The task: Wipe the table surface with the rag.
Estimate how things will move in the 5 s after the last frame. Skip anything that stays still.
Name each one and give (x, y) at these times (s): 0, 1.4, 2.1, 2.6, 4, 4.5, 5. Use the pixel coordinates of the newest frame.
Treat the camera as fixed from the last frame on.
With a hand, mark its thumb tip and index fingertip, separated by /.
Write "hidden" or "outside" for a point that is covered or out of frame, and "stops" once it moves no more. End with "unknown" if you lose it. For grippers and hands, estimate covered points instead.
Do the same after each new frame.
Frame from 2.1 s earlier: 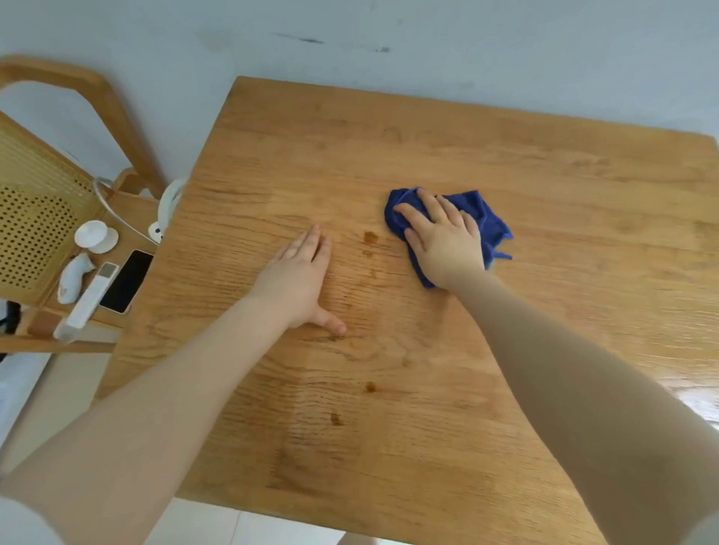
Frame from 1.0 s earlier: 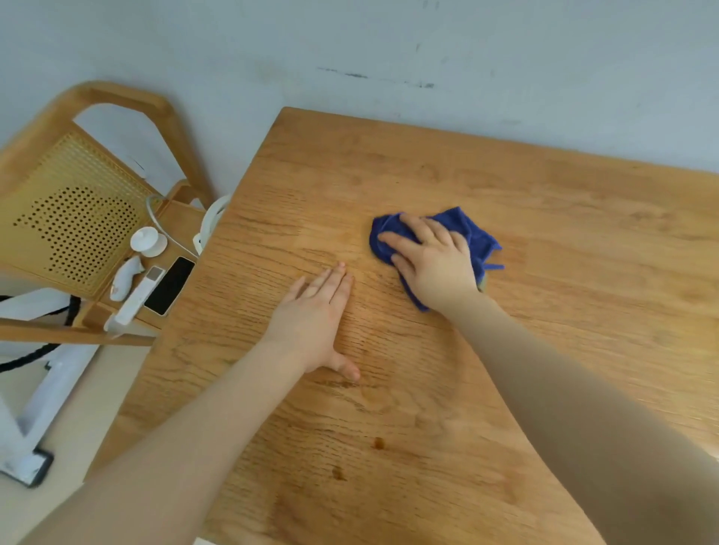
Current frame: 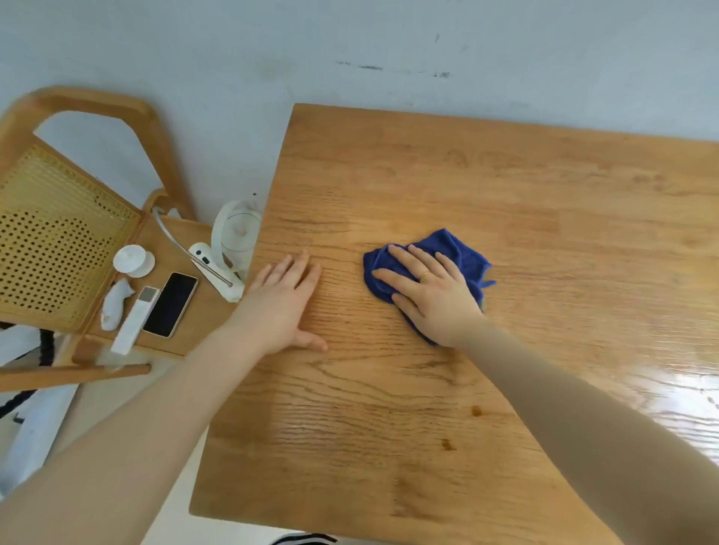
blue rag: (429, 279) (310, 262) (345, 341) (367, 353) (442, 284) (462, 289) (480, 307)
left hand: (338, 345)/(320, 251) (200, 295)/(217, 264) (306, 398)/(271, 298) (314, 404)/(275, 300) (356, 378)/(336, 273) (353, 375)/(336, 268) (374, 378)/(361, 271)
right hand: (395, 293)/(379, 275) (270, 285)/(266, 268) (324, 385)/(295, 366) (347, 392)/(323, 369) (402, 285)/(408, 250) (426, 280)/(428, 254) (440, 308)/(436, 278)

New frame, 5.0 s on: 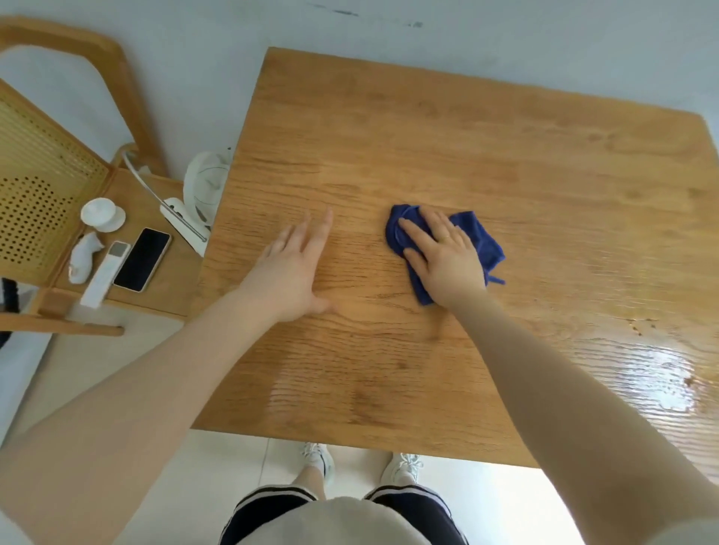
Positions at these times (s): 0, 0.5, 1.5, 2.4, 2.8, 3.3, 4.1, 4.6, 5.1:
blue rag: (444, 247) (468, 251) (497, 281) (503, 317) (547, 263) (575, 253) (580, 301) (620, 307) (645, 307)
left hand: (344, 307)/(332, 204) (413, 327)/(386, 237) (446, 323)/(399, 236) (441, 326)/(416, 243) (493, 321)/(479, 235) (497, 326)/(480, 235) (490, 330)/(473, 237) (552, 320)/(540, 251) (589, 336)/(557, 255)
right hand: (407, 248)/(405, 221) (428, 258)/(422, 234) (469, 293)/(448, 270) (473, 330)/(457, 301) (514, 262)/(510, 235) (539, 249)/(537, 226) (553, 319)/(529, 294) (592, 325)/(567, 299) (618, 318)/(594, 293)

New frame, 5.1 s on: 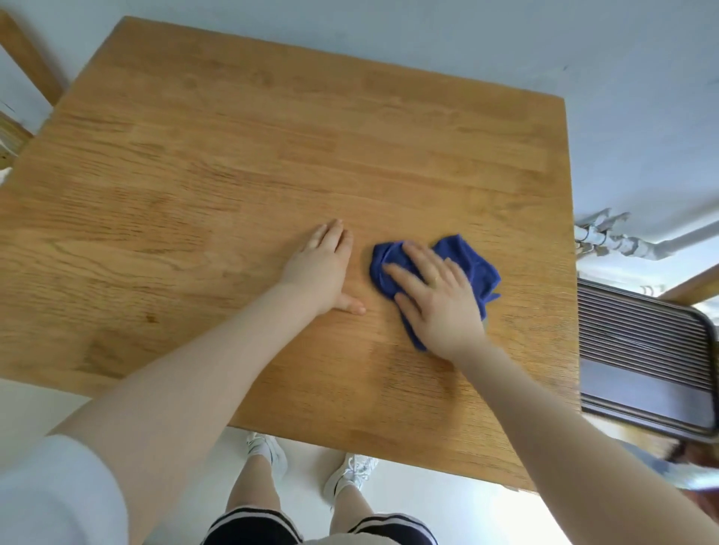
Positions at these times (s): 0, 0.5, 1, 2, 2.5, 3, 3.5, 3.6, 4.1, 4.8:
blue rag: (434, 282) (444, 276) (458, 268) (518, 227) (549, 245) (546, 269) (548, 310) (547, 303) (490, 310) (428, 323)
left hand: (369, 307)/(350, 221) (366, 306)/(348, 222) (369, 310)/(372, 232) (402, 294)/(411, 227) (460, 324)/(450, 248) (459, 320)/(451, 244) (468, 329)/(448, 260) (441, 357)/(429, 282) (379, 417)/(331, 305) (364, 416)/(328, 306)
right hand: (399, 291)/(391, 266) (408, 282)/(402, 252) (418, 265)/(425, 237) (484, 225)/(479, 209) (528, 247)/(516, 228) (527, 273)/(514, 252) (521, 310)/(504, 284) (511, 295)/(502, 269) (448, 305)/(450, 275) (385, 323)/(384, 295)

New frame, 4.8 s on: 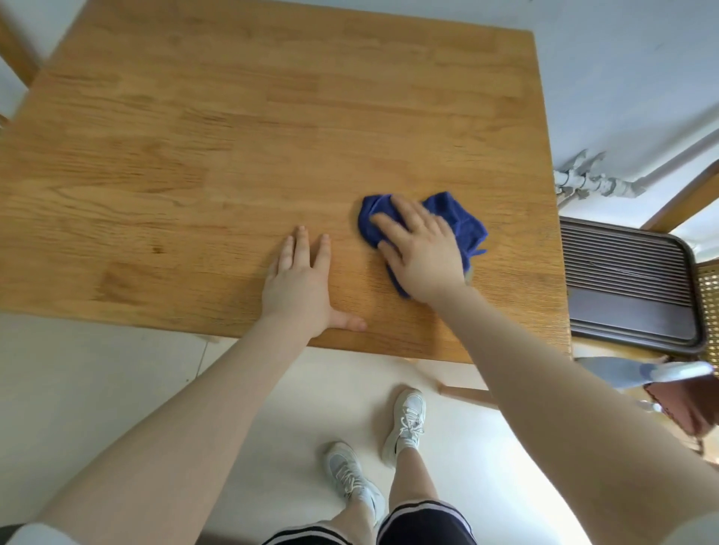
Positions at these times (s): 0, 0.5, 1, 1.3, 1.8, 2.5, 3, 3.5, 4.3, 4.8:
blue rag: (421, 235) (409, 215) (390, 191) (381, 249) (327, 244) (266, 219) (213, 237) (190, 238) (173, 179) (155, 155)
left hand: (369, 321)/(326, 225) (371, 322)/(327, 224) (364, 312)/(315, 222) (347, 285)/(315, 223) (270, 261)/(237, 188) (159, 282)/(116, 192) (151, 280)/(98, 193) (152, 278)/(93, 192) (110, 266)/(60, 182) (78, 252)/(16, 187)
right hand: (381, 236)/(378, 216) (368, 219)/(363, 199) (350, 198)/(342, 176) (345, 270)/(332, 257) (288, 268)/(282, 255) (226, 231)/(225, 214) (175, 258)/(179, 244) (155, 260)/(150, 234) (123, 192)/(121, 165) (107, 168)/(103, 141)

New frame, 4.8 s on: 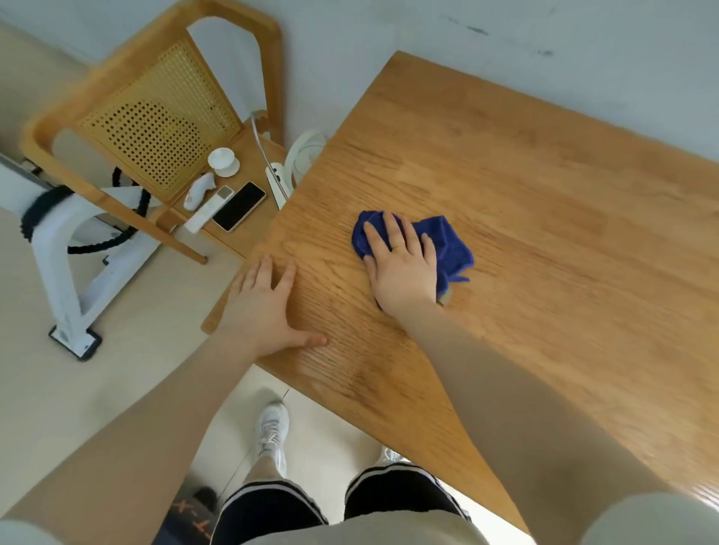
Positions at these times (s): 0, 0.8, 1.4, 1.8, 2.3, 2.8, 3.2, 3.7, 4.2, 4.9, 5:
blue rag: (412, 253) (253, 307) (311, 374) (402, 428) (551, 515) outside outside outside outside outside outside
left hand: (327, 334)/(293, 250) (201, 269)/(229, 236) (240, 344)/(286, 292) (312, 389)/(345, 308) (406, 454)/(455, 366) (487, 464)/(519, 408) (598, 496)/(639, 447) (683, 543)/outside (669, 530)/outside (673, 536)/outside (683, 541)/outside
right hand: (368, 253)/(369, 223) (205, 303)/(225, 286) (280, 348)/(310, 332) (363, 404)/(389, 382) (507, 470)/(534, 444) (608, 524)/(631, 490) (633, 533)/(665, 507) outside outside outside outside

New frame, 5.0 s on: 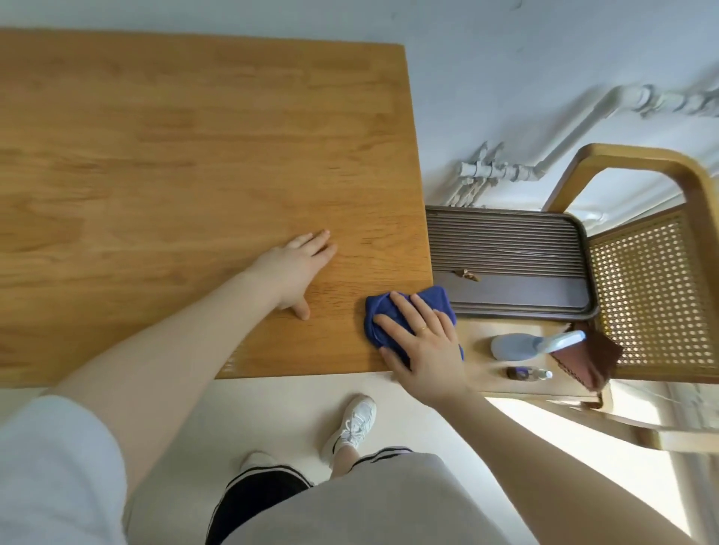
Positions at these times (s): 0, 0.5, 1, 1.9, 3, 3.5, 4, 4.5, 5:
blue rag: (410, 323) (375, 313) (167, 349) outside outside outside outside outside outside
left hand: (305, 315)/(335, 236) (190, 332)/(161, 269) (29, 400)/(13, 337) outside outside outside outside outside outside
right hand: (381, 342)/(377, 320) (335, 321)/(339, 297) (121, 380)/(120, 348) outside outside outside outside outside outside

